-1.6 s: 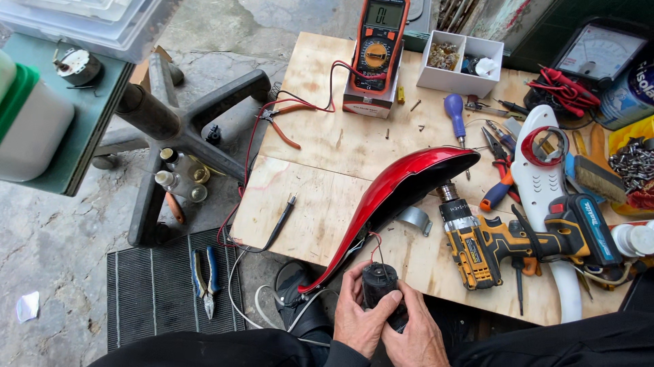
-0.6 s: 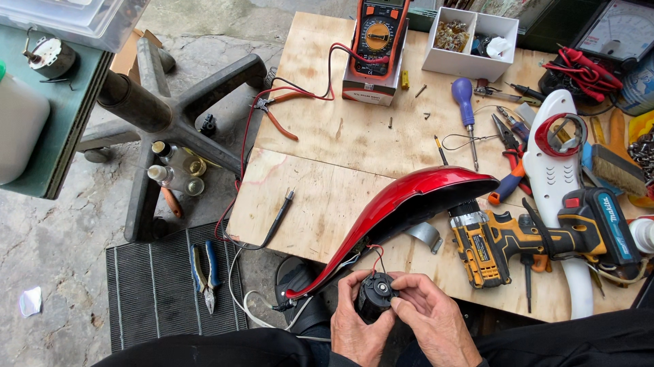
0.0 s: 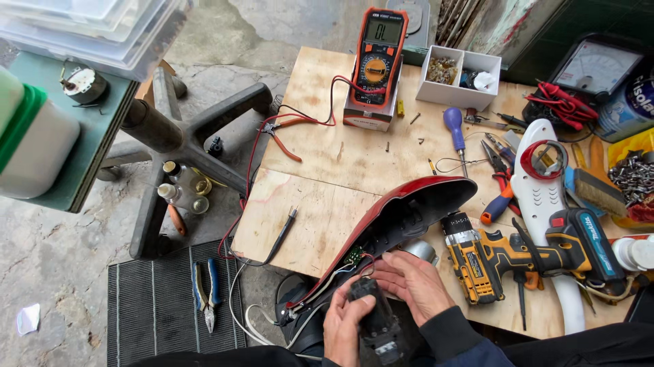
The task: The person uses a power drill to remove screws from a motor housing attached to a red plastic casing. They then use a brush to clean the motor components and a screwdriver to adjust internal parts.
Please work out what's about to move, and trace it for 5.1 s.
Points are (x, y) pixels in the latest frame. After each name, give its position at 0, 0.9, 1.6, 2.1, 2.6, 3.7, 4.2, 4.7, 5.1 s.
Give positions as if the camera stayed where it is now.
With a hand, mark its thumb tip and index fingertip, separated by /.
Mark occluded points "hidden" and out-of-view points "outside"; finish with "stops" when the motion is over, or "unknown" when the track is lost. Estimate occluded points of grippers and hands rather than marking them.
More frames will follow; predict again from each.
black electric motor assembly: (374, 318) (356, 229) (365, 240) (359, 243) (359, 246) (365, 236) (377, 232) (388, 229) outside
red plastic casing: (386, 222) (367, 162) (364, 165) (364, 170) stops
paintbrush with orange wooden handle: (176, 217) (176, 217) (176, 217) (176, 217) (176, 217) (176, 217) (167, 216) (220, 220) (287, 265)
left hand: (368, 299)/(362, 277) (337, 205)/(347, 202) (343, 218)/(356, 222) (335, 219)/(355, 225) (362, 238)/(345, 225) (184, 234)/(177, 235) (177, 227)/(172, 235) (245, 231)/(259, 242) (303, 313)/(293, 334)
right hand: (383, 256)/(381, 259) (403, 192)/(397, 194) (393, 253)/(395, 234) (401, 245)/(395, 236) (386, 256)/(400, 240) (408, 242)/(410, 211) unknown

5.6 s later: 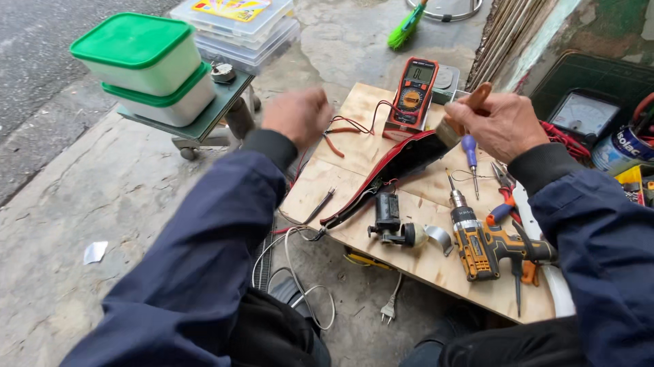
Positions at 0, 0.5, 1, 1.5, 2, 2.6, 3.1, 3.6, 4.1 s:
black electric motor assembly: (389, 219) (388, 210) (388, 205) (385, 204) (377, 202) (377, 202) (373, 201) (374, 204) (373, 206)
paintbrush with orange wooden handle: (462, 116) (433, 170) (456, 185) (422, 172) (407, 194) (400, 197) (402, 197) (382, 203) (393, 187)
left hand: (330, 109)/(319, 112) (413, 228)/(372, 209) (385, 210)/(369, 209) (386, 211)/(372, 205) (367, 195)/(368, 203) (362, 193)/(363, 197) (347, 196)/(364, 198) (356, 203)/(360, 202) (354, 203)/(360, 201)
right hand: (452, 107)/(453, 112) (439, 155)/(430, 175) (458, 175)/(457, 179) (420, 167)/(420, 170) (408, 190)/(402, 195) (402, 193)/(396, 192) (400, 199)/(393, 194) (385, 203)/(387, 210) (391, 187)/(390, 184)

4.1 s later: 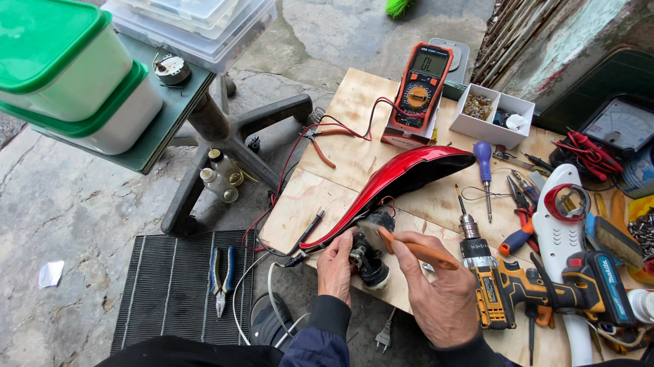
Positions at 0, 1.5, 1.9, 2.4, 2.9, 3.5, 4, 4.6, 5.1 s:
black electric motor assembly: (372, 248) (397, 247) (397, 248) (402, 250) (400, 248) (399, 248) (398, 241) (405, 228) (405, 227)
paintbrush with orange wooden handle: (401, 245) (469, 254) (434, 239) (445, 242) (441, 241) (456, 220) (467, 204) stops
left hand: (349, 233)/(356, 227) (382, 247)/(384, 231) (382, 246)/(386, 233) (390, 247)/(393, 233) (389, 246)/(391, 232) (384, 244)/(383, 229) (378, 234)/(381, 226) (404, 247)/(386, 198) (405, 240)/(392, 210)
right hand: (399, 247)/(396, 240) (472, 240)/(480, 235) (418, 225)/(428, 234) (441, 225)/(459, 236) (435, 223)/(444, 232) (478, 223)/(482, 194) (384, 274)/(413, 250) (412, 255)/(425, 226) (412, 253)/(426, 230)

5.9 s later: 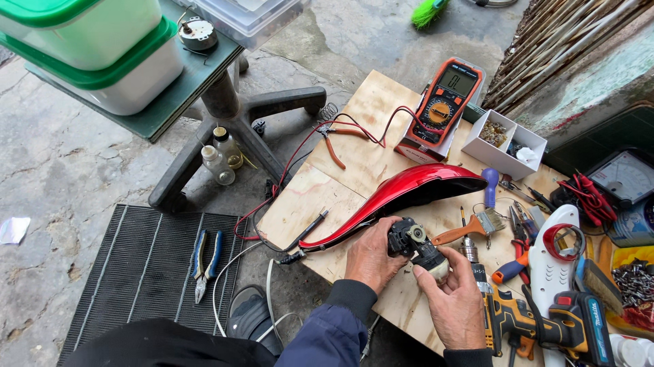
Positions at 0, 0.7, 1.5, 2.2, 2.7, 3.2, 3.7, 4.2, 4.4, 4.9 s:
black electric motor assembly: (412, 242) (412, 240) (413, 240) (413, 240) (413, 240) (418, 241) (425, 241) (425, 241) (424, 240) (423, 233)
right hand: (418, 270)/(436, 250) (417, 270)/(436, 249) (420, 268)/(437, 249) (420, 269)/(438, 248) (420, 270)/(439, 248) (422, 270)/(438, 250) (430, 268)/(443, 249) (431, 269)/(444, 249) (432, 267)/(443, 246) (436, 253)/(446, 241)

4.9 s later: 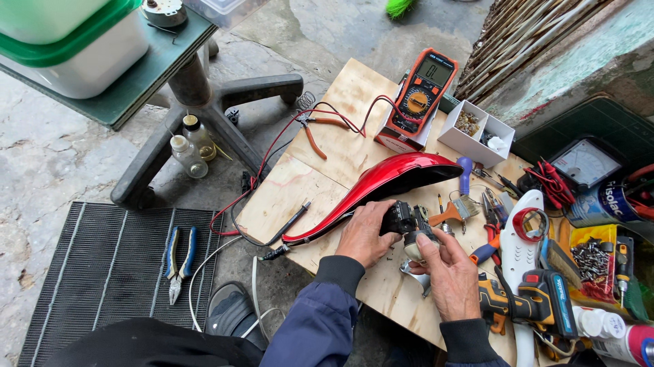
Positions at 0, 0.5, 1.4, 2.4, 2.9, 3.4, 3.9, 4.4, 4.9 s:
black electric motor assembly: (407, 220) (406, 219) (403, 213) (401, 212) (403, 219) (403, 226) (405, 247) stops
left hand: (397, 238)/(395, 204) (398, 235)/(392, 202) (399, 233)/(389, 198) (398, 234)/(386, 200) (398, 241)/(392, 206) (402, 245)/(399, 211) (387, 265)/(398, 230) stops
right hand: (421, 239)/(429, 227) (425, 237)/(426, 225) (414, 209)/(427, 205) (450, 222)/(445, 209) (428, 230)/(412, 208) (421, 233)/(423, 217) (417, 261)/(420, 242) (413, 257)/(420, 257) (420, 265)/(424, 246)

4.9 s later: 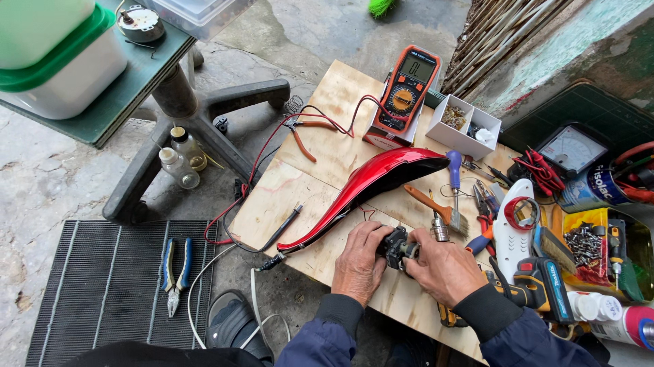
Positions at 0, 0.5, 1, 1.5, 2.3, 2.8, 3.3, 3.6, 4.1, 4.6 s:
black electric motor assembly: (396, 248) (381, 248) (377, 250) (376, 252) (377, 252) (379, 252) (376, 252) (377, 253) (377, 251) (377, 247)
left hand: (376, 266)/(391, 230) (356, 238)/(362, 248) (371, 244)/(357, 246) (370, 244)/(353, 247) (370, 244)/(355, 248) (371, 244)/(356, 247) (378, 245)/(354, 244) (375, 246)/(356, 245) (359, 234)/(360, 236) (373, 236)/(349, 236)
right hand: (410, 262)/(413, 242) (394, 271)/(403, 252) (389, 273)/(395, 266) (392, 258)/(396, 269) (425, 234)/(427, 242) (394, 258)/(401, 267) (399, 254)/(406, 266) (438, 252)/(443, 275) (407, 315)/(426, 332) (433, 282)/(438, 244)

